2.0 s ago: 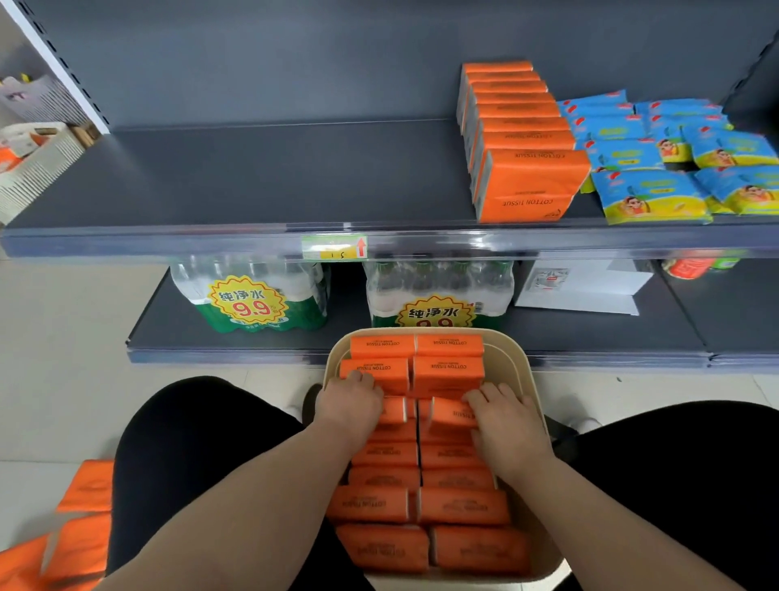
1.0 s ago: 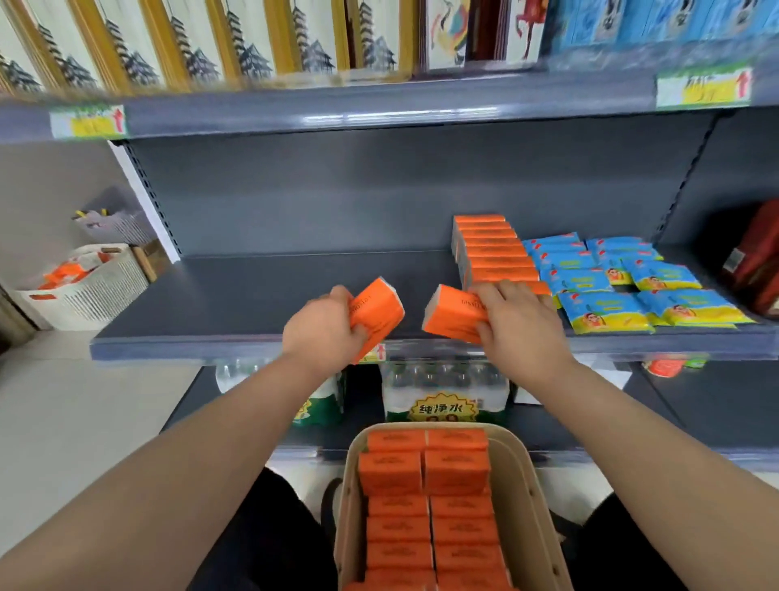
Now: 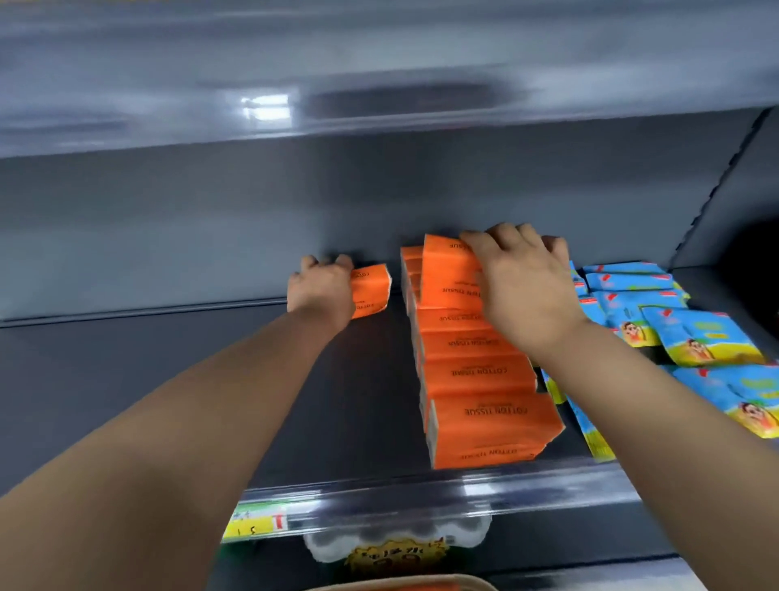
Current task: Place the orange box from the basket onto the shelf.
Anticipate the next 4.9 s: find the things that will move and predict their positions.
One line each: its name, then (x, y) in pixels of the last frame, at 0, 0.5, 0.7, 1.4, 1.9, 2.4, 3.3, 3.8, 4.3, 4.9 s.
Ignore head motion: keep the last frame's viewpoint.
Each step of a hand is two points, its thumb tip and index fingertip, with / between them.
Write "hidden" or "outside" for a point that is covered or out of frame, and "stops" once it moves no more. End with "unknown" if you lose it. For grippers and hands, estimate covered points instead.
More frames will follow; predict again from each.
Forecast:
orange tissue pack: (368, 290) (378, 272) (358, 263) stops
orange tissue pack: (453, 273) (452, 270) (401, 251) (365, 295) (362, 293) (365, 279) stops
orange tissue pack: outside outside outside outside outside outside outside outside outside (445, 582)
left hand: (331, 288)/(343, 268) (344, 268)/(351, 237) (304, 263)/(312, 233) (309, 306)/(330, 287) (296, 317)/(313, 299) (297, 534)/(316, 480) outside outside outside outside/(243, 574)
right hand: (496, 271)/(469, 224) (480, 261)/(457, 217) (423, 238)/(397, 200) (379, 282)/(365, 248) (383, 313)/(367, 274) (412, 538)/(386, 477) outside outside outside outside/(470, 551)

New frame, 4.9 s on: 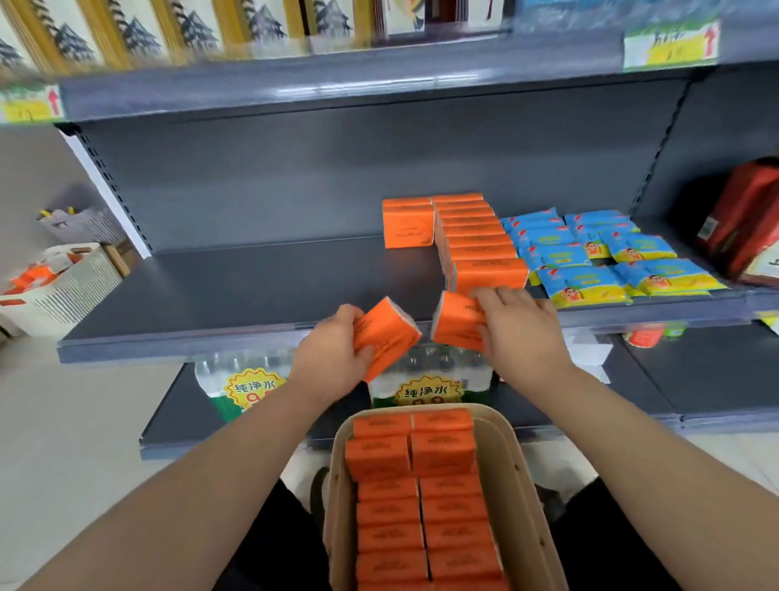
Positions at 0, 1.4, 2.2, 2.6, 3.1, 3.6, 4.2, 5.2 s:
orange tissue pack: (386, 335) (409, 215) stops
orange tissue pack: (460, 320) (425, 195) (407, 248) (413, 236) stops
orange tissue pack: (377, 456) (377, 456) (377, 456) (377, 456) (377, 456) (376, 449) (390, 451) (399, 427)
orange tissue pack: (443, 451) (443, 451) (443, 451) (443, 451) (443, 451) (435, 449) (433, 467) (452, 440)
left hand: (370, 342)/(362, 314) (366, 215)/(371, 193) (382, 246)/(380, 234) (376, 287)/(377, 265) (387, 475)/(400, 454) (386, 473)/(394, 454) (370, 453)/(374, 428) (379, 435)/(377, 412)
right hand: (484, 326)/(472, 294) (445, 184)/(429, 159) (422, 231)/(408, 207) (421, 277)/(412, 254) (466, 453)/(447, 436) (451, 446)/(435, 428) (447, 459)/(436, 445) (467, 446)/(457, 421)

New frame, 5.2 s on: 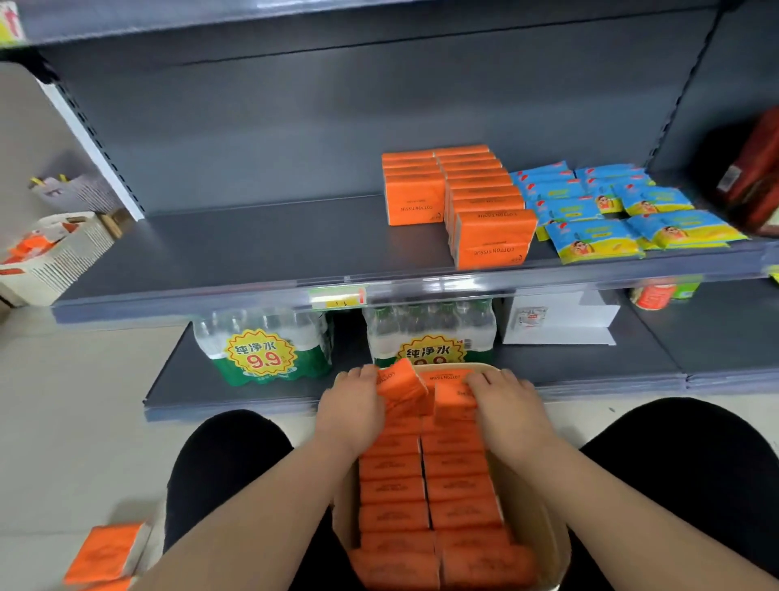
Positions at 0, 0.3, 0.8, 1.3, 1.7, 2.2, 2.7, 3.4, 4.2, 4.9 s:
orange tissue pack: (400, 384) (385, 290) (399, 214) (428, 199) (412, 187) stops
orange tissue pack: (454, 397) (459, 304) (481, 174) (485, 183) (450, 163) (406, 219) (407, 217) (417, 206) stops
orange tissue pack: (396, 569) (396, 569) (396, 569) (396, 569) (396, 569) (396, 569) (396, 569) (396, 569) (393, 568) (405, 516)
orange tissue pack: (487, 567) (487, 567) (487, 567) (487, 567) (487, 567) (487, 567) (487, 567) (487, 567) (462, 529) (461, 479)
left hand: (380, 390)/(377, 369) (360, 299)/(357, 277) (374, 208)/(380, 189) (403, 198)/(410, 180) (375, 192)/(377, 170) (376, 226)/(385, 211) (374, 231)/(375, 203) (395, 465)/(407, 453) (421, 554)/(405, 520) (384, 517)/(392, 500)
right hand: (469, 400)/(459, 377) (486, 302)/(472, 269) (524, 162)/(501, 133) (522, 169)/(503, 145) (481, 158)/(467, 126) (433, 202)/(410, 187) (437, 208)/(413, 182) (472, 452)/(456, 435) (475, 531)/(463, 501) (477, 479)/(470, 448)

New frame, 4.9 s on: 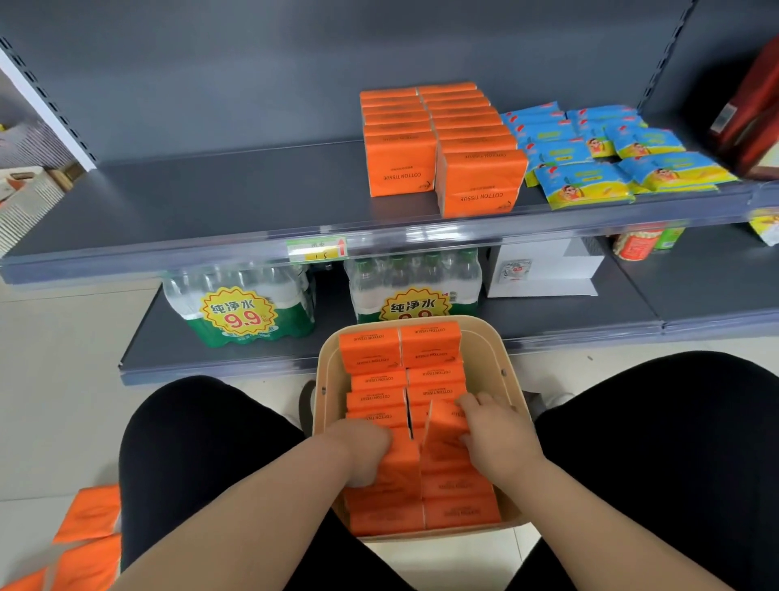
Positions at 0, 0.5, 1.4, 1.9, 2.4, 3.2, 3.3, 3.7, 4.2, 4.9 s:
orange tissue pack: (392, 463) (396, 255) (411, 171) (405, 161) (399, 151) stops
orange tissue pack: (447, 426) (475, 279) (435, 261) (387, 169) (394, 190) (408, 189) stops
orange tissue pack: (370, 350) (370, 350) (370, 350) (370, 350) (370, 350) (382, 346) (383, 346) (386, 349) (388, 353) (289, 179)
orange tissue pack: (431, 342) (431, 342) (431, 342) (431, 342) (431, 342) (419, 343) (421, 349) (430, 355) (433, 328) (395, 120)
left hand: (371, 465)/(379, 449) (372, 270)/(370, 235) (378, 166)/(383, 128) (336, 221)/(338, 183) (333, 218)/(336, 181) (372, 320)/(379, 308) (370, 322)/(377, 309) (363, 334)/(372, 322) (369, 347)/(371, 326) (258, 172)/(260, 143)
right hand: (463, 425)/(456, 397) (501, 289)/(484, 252) (447, 260)/(436, 223) (406, 170)/(395, 129) (418, 190)/(391, 148) (437, 338)/(421, 316) (437, 340)/(426, 321) (448, 348)/(437, 329) (453, 323)/(441, 297) (432, 116)/(414, 78)

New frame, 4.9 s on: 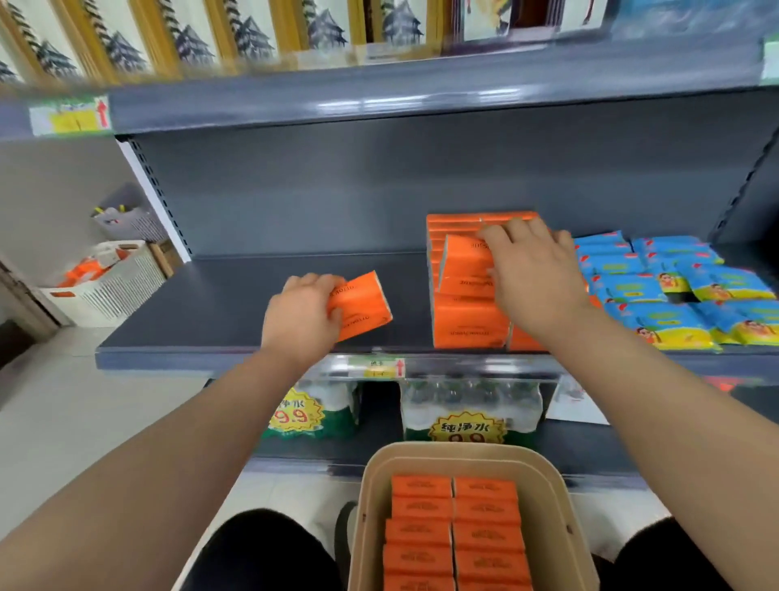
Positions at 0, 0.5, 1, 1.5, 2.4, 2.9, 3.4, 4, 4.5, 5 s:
orange tissue pack: (359, 305) (395, 256) (409, 235) (406, 230) (400, 220) stops
orange tissue pack: (466, 267) (474, 230) (462, 229) (386, 232) (397, 243) stops
orange tissue pack: hidden hidden hidden hidden hidden outside outside outside outside (504, 577)
left hand: (335, 304)/(339, 277) (372, 249)/(380, 237) (384, 227)/(399, 207) (341, 236)/(352, 216) (371, 267)/(376, 241) (404, 458)/(419, 421) (421, 566)/(433, 549) (423, 565)/(431, 557) (407, 569)/(413, 568) outside
right hand: (505, 270)/(489, 237) (501, 219)/(485, 195) (485, 219)/(467, 194) (400, 222)/(390, 202) (416, 251)/(406, 229) (484, 465)/(463, 438) outside outside/(500, 584) outside/(511, 552) (509, 586)/(493, 540)

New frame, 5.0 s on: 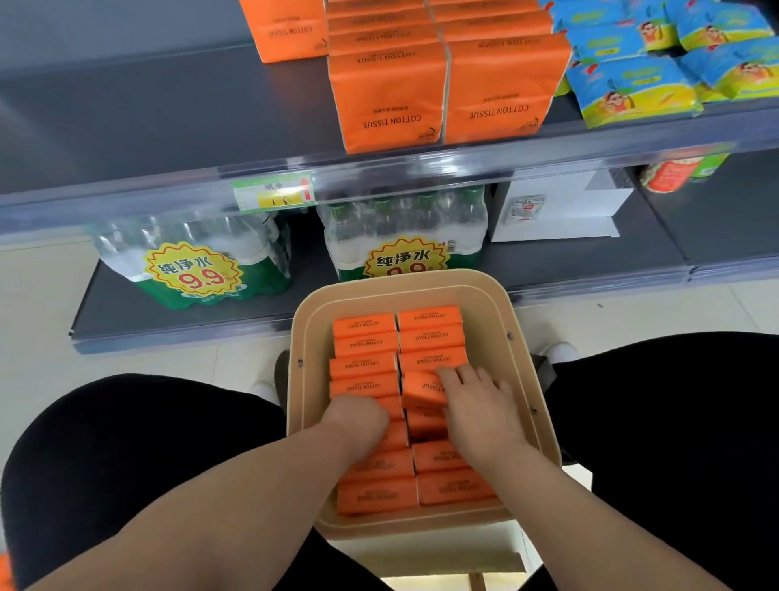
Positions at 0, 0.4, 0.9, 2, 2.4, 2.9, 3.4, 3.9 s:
orange tissue pack: (389, 411) (387, 408) (376, 384) (233, 132) (193, 27) (263, 18) outside hidden
orange tissue pack: (425, 389) (423, 392) (422, 402) (386, 138) outside outside outside outside
left hand: (365, 416)/(367, 427) (365, 413)/(364, 423) (366, 388)/(364, 365) (233, 174)/(217, 105) (165, 62)/(172, 22) (221, 38)/(241, 12) (241, 11)/outside (191, 32)/outside
right hand: (450, 394)/(434, 359) (451, 393)/(435, 358) (457, 397)/(438, 363) (451, 175)/(425, 82) outside outside outside (270, 1)/outside

